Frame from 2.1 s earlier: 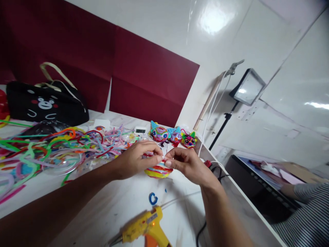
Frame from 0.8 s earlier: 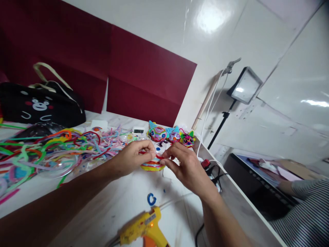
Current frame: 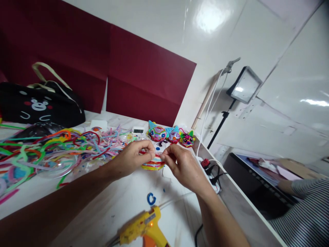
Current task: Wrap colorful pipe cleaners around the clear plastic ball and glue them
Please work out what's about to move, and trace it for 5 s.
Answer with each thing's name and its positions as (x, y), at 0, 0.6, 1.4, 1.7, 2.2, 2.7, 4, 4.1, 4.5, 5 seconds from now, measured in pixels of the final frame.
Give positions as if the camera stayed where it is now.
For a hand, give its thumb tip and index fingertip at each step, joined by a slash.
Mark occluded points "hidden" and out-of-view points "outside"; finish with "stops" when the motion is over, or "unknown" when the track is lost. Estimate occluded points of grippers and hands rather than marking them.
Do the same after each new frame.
clear plastic ball wrapped in pipe cleaners: (154, 162) (155, 163) (154, 159) (151, 155) (149, 151) (147, 153) (155, 154) stops
yellow hot glue gun: (144, 226) (144, 226) (144, 226) (144, 226) (144, 225) (164, 183) (188, 186) (188, 187) (187, 188) (187, 189)
left hand: (155, 155)/(153, 159) (157, 155)/(152, 159) (154, 154)/(152, 159) (149, 149)/(148, 153) (146, 139)/(146, 142) (143, 140)/(143, 142) (151, 157)/(148, 163) (150, 158)/(148, 164) stops
right hand: (164, 156)/(164, 159) (160, 157)/(163, 161) (164, 148)/(166, 148) (165, 198)/(166, 200) outside/(160, 243) (177, 203)/(178, 196) (181, 198)/(182, 189) (180, 199)/(182, 191) stops

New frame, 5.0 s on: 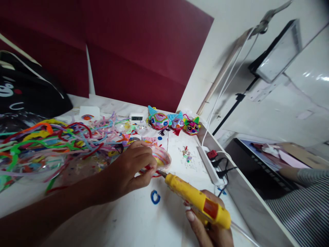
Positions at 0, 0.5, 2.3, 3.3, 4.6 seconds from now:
clear plastic ball wrapped in pipe cleaners: (157, 160) (157, 160) (149, 165) (151, 163) (152, 164)
yellow hot glue gun: (198, 201) (198, 201) (150, 230) stops
left hand: (153, 167)/(152, 175) (152, 166)/(151, 176) (143, 161)/(141, 170) (146, 160)/(145, 168) (146, 161)/(146, 168)
right hand: (189, 211)/(189, 200) (191, 208)/(186, 203) (176, 201)/(171, 185) (156, 166)/(151, 162) (156, 167)/(153, 163)

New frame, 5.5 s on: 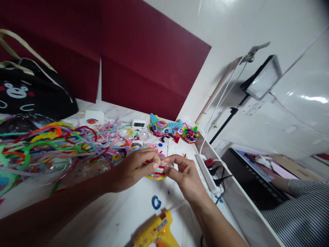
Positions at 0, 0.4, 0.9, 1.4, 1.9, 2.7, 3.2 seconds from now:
clear plastic ball wrapped in pipe cleaners: (157, 168) (157, 170) (157, 169) (157, 170) (158, 172) (158, 167) (163, 163)
left hand: (158, 162)/(157, 171) (157, 164)/(156, 170) (157, 165)/(155, 171) (157, 165)/(154, 171) (157, 168)/(157, 174) (156, 154)/(156, 158) (154, 145)/(160, 146)
right hand: (163, 170)/(161, 164) (162, 169)/(160, 164) (162, 170)/(160, 165) (162, 171)/(161, 165) (162, 172)/(161, 167) (171, 165)/(166, 153) (179, 157)/(174, 151)

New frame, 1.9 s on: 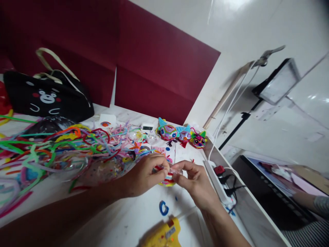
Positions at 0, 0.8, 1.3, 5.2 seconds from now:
clear plastic ball wrapped in pipe cleaners: (168, 176) (167, 171) (173, 167) hidden
left hand: (167, 172)/(167, 177) (167, 158)/(165, 162) (164, 148)/(170, 149) unknown
right hand: (172, 176)/(170, 171) (181, 170)/(176, 158) (189, 162)/(184, 156) (160, 149)/(159, 147)

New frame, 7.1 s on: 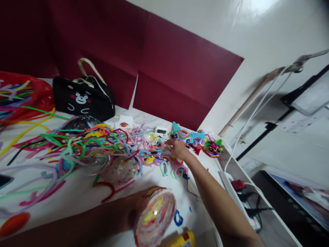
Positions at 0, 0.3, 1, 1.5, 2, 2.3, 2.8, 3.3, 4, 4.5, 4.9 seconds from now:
clear plastic ball wrapped in pipe cleaners: hidden (153, 214) (153, 211) (152, 216) (150, 212) (151, 213) (151, 216) (154, 191) (161, 199) stops
pink pipe cleaner: hidden hidden hidden hidden hidden (149, 120) (170, 118) (203, 139) (193, 167) (195, 166) (197, 168)
right hand: (163, 147)/(163, 143) (145, 143)/(144, 137) (145, 134)/(145, 131) (148, 140)/(147, 135) (139, 138)/(138, 133) (146, 127)/(145, 127) (170, 118)/(170, 118) (202, 141)/(202, 141) (205, 173)/(200, 175) (205, 175)/(199, 173) (203, 176)/(198, 174)

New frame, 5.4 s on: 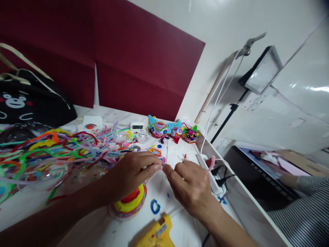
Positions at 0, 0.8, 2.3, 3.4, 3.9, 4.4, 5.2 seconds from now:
pink pipe cleaner: (162, 163) (161, 165) (163, 176) (160, 173) (166, 162) (174, 152) (186, 136)
left hand: (159, 164)/(159, 175) (158, 165)/(159, 173) (159, 174)/(154, 188) (155, 173)/(157, 179) (151, 160)/(150, 162) (144, 153)/(143, 155) (148, 148)/(146, 150)
right hand: (169, 173)/(165, 169) (171, 169)/(167, 172) (165, 178)/(163, 176) (169, 175)/(168, 182) (181, 163)/(183, 170) (212, 147)/(212, 154) (238, 142)/(245, 142)

